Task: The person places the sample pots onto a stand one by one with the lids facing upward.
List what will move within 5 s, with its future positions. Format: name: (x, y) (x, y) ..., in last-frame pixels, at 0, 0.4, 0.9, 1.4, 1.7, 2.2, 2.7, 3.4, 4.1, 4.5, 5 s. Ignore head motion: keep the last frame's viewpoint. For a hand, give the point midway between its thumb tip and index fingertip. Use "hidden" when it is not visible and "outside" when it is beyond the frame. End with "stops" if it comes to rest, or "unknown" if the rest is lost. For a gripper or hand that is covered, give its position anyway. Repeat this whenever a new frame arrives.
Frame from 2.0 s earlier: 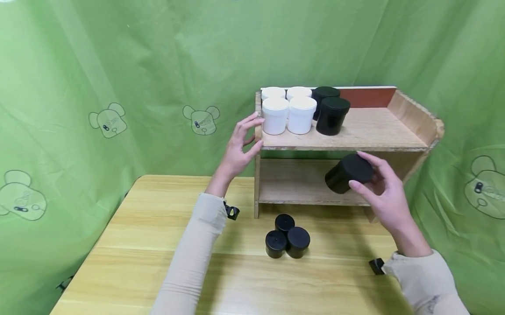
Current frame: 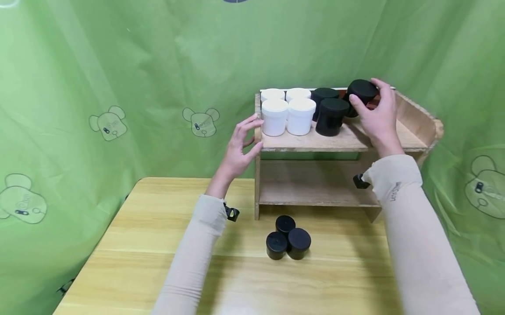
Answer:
large black sample pot: (359, 97) (357, 99) (354, 102) stops
right hand: (373, 88) (369, 91) (365, 92) (365, 94) (365, 95) (365, 97) (372, 96) (368, 138) (319, 194) (308, 220) (305, 238)

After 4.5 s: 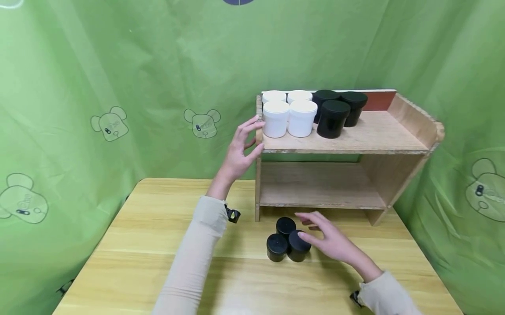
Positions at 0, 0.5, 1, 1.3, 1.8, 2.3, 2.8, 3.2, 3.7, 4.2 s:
large black sample pot: (298, 246) (299, 246) (300, 246) (302, 239) (308, 227) (317, 213) (327, 198) (338, 185) (353, 167) (372, 144)
right hand: (309, 222) (305, 240) (306, 237) (309, 231) (317, 219) (327, 203) (337, 189) (350, 175) (367, 157) (387, 136)

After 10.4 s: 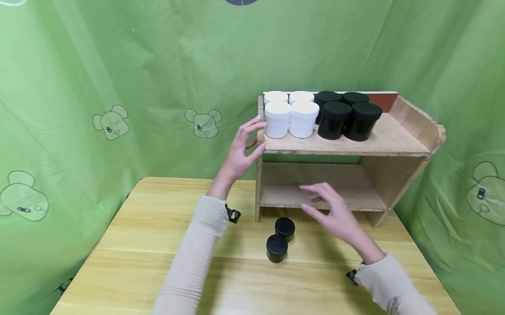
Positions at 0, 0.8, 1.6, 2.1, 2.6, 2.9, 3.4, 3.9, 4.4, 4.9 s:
small black sample pot: (285, 229) (285, 229) (285, 229) (289, 227) (293, 222) (296, 217) (300, 209) (307, 196) (324, 177) (351, 141)
right hand: (314, 195) (296, 225) (295, 226) (298, 223) (302, 218) (305, 213) (309, 204) (317, 192) (334, 175) (363, 139)

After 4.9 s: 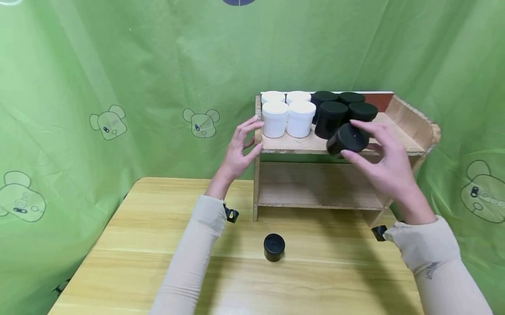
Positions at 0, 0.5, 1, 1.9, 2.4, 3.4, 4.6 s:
small black sample pot: (347, 140) (390, 97) (400, 90) (387, 106) (384, 109) (380, 113) (380, 114)
right hand: (359, 138) (402, 93) (412, 84) (396, 99) (393, 103) (389, 105) (397, 102)

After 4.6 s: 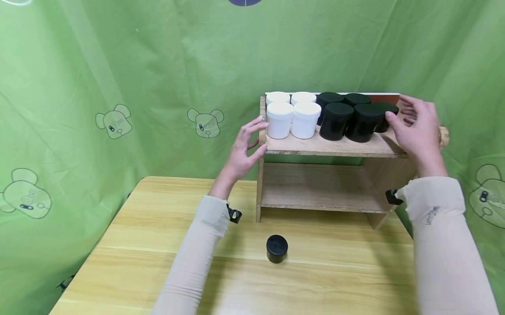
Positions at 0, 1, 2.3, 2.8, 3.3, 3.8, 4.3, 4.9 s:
small black sample pot: (277, 249) (277, 249) (277, 250) (277, 249) (285, 229) (304, 196) (331, 156) (405, 116)
right hand: (405, 104) (357, 146) (285, 244) (286, 244) (293, 225) (315, 193) (345, 156) (418, 113)

